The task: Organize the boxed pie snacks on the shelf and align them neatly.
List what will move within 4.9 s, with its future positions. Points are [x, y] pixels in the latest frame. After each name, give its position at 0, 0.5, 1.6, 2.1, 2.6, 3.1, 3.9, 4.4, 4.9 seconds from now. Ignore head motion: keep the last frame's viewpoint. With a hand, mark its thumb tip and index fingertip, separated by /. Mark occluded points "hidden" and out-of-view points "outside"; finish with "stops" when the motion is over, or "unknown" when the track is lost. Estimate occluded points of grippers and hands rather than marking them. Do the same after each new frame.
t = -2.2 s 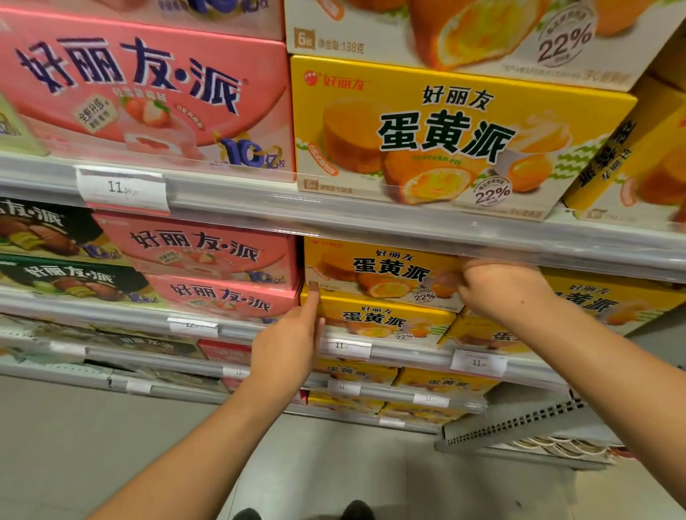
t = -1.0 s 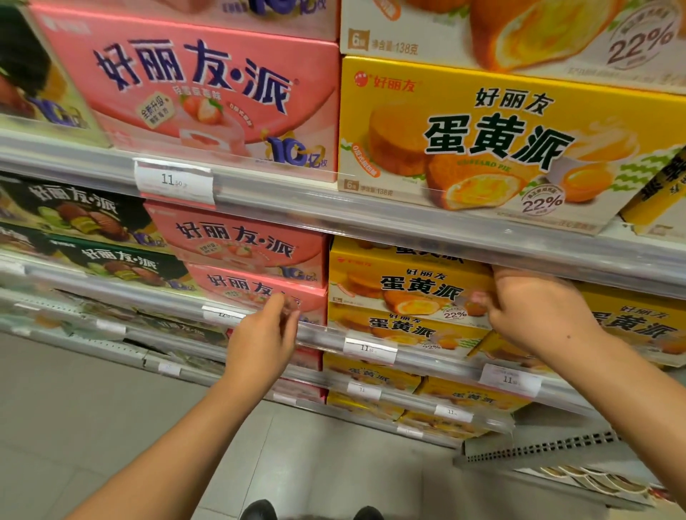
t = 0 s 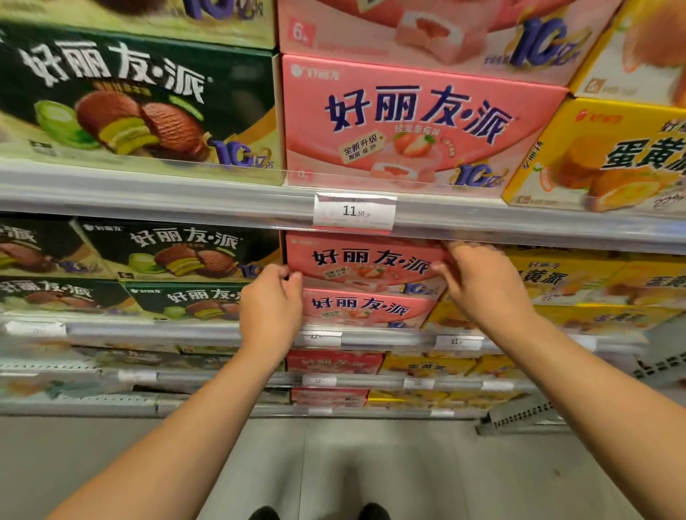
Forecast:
pink strawberry pie box: [364, 265] [380, 261] [380, 261] [380, 261] [380, 261] [380, 261] [380, 261] hidden hidden
yellow custard pie box: hidden hidden [115, 348] [136, 345] [84, 363] [160, 445] outside outside [674, 453]
pink strawberry pie box: hidden hidden hidden hidden hidden hidden [540, 352] [540, 352] [553, 355]
left hand: [292, 270]/[289, 276] [279, 340]/[285, 348] [186, 439]/[190, 394] [138, 338]/[118, 333] [132, 363]/[118, 356] [206, 484]/[224, 418] outside/[603, 487] [643, 480]/[614, 417] unknown
right hand: [436, 266]/[449, 260] [425, 326]/[418, 291] [342, 400]/[349, 349] [241, 428]/[249, 380] [189, 429]/[205, 377] [219, 490]/[247, 426] outside outside outside

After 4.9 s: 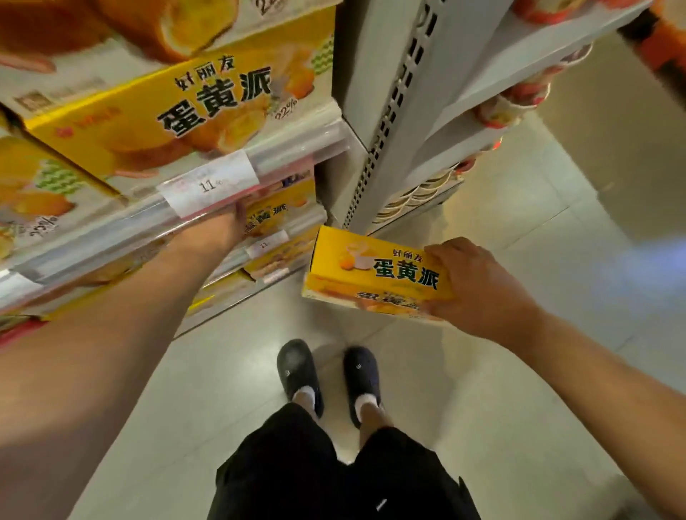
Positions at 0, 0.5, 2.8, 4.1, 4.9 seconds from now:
yellow custard pie box: [379, 277] [391, 271] [246, 187] [218, 211] [218, 211]
pink strawberry pie box: [261, 192] [281, 187] [200, 404] [81, 439] [100, 441]
right hand: [418, 302]/[420, 251] [427, 296]/[424, 244] [268, 194]/[296, 189] [100, 486]/[112, 413] [109, 506]/[129, 427]

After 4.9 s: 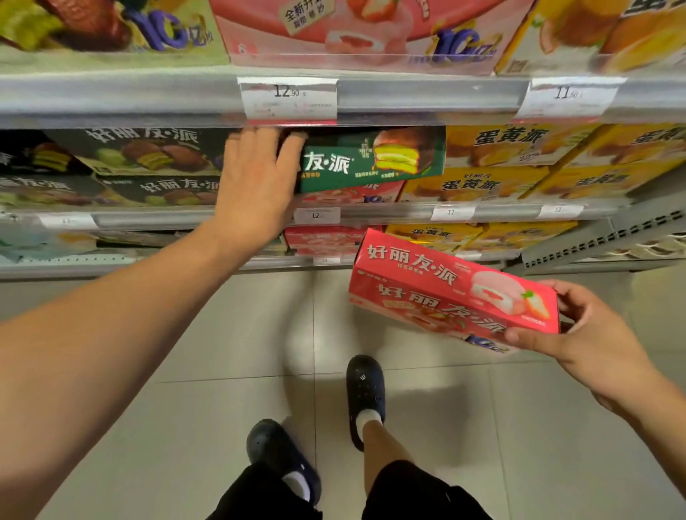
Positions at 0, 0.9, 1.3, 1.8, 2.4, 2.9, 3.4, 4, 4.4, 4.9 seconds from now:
pink strawberry pie box: [452, 292] [366, 159] [355, 150] [343, 149] [333, 144] [339, 155] stops
dark green matcha pie box: [343, 159] [213, 316] [232, 304] [248, 310] [241, 299] [168, 307] outside outside outside outside
left hand: [294, 188]/[288, 136] [198, 358]/[172, 313] [219, 350]/[194, 307] [235, 352]/[211, 307] [227, 341]/[201, 297] [157, 344]/[132, 301] outside outside outside outside
right hand: [511, 345]/[523, 288] [407, 188]/[427, 145] [397, 158]/[409, 156] [420, 139]/[420, 162] [421, 152]/[414, 163] [254, 302]/[266, 228] [16, 278]/[11, 229] [4, 166]/[6, 161] [16, 144]/[32, 166] outside/[46, 149]

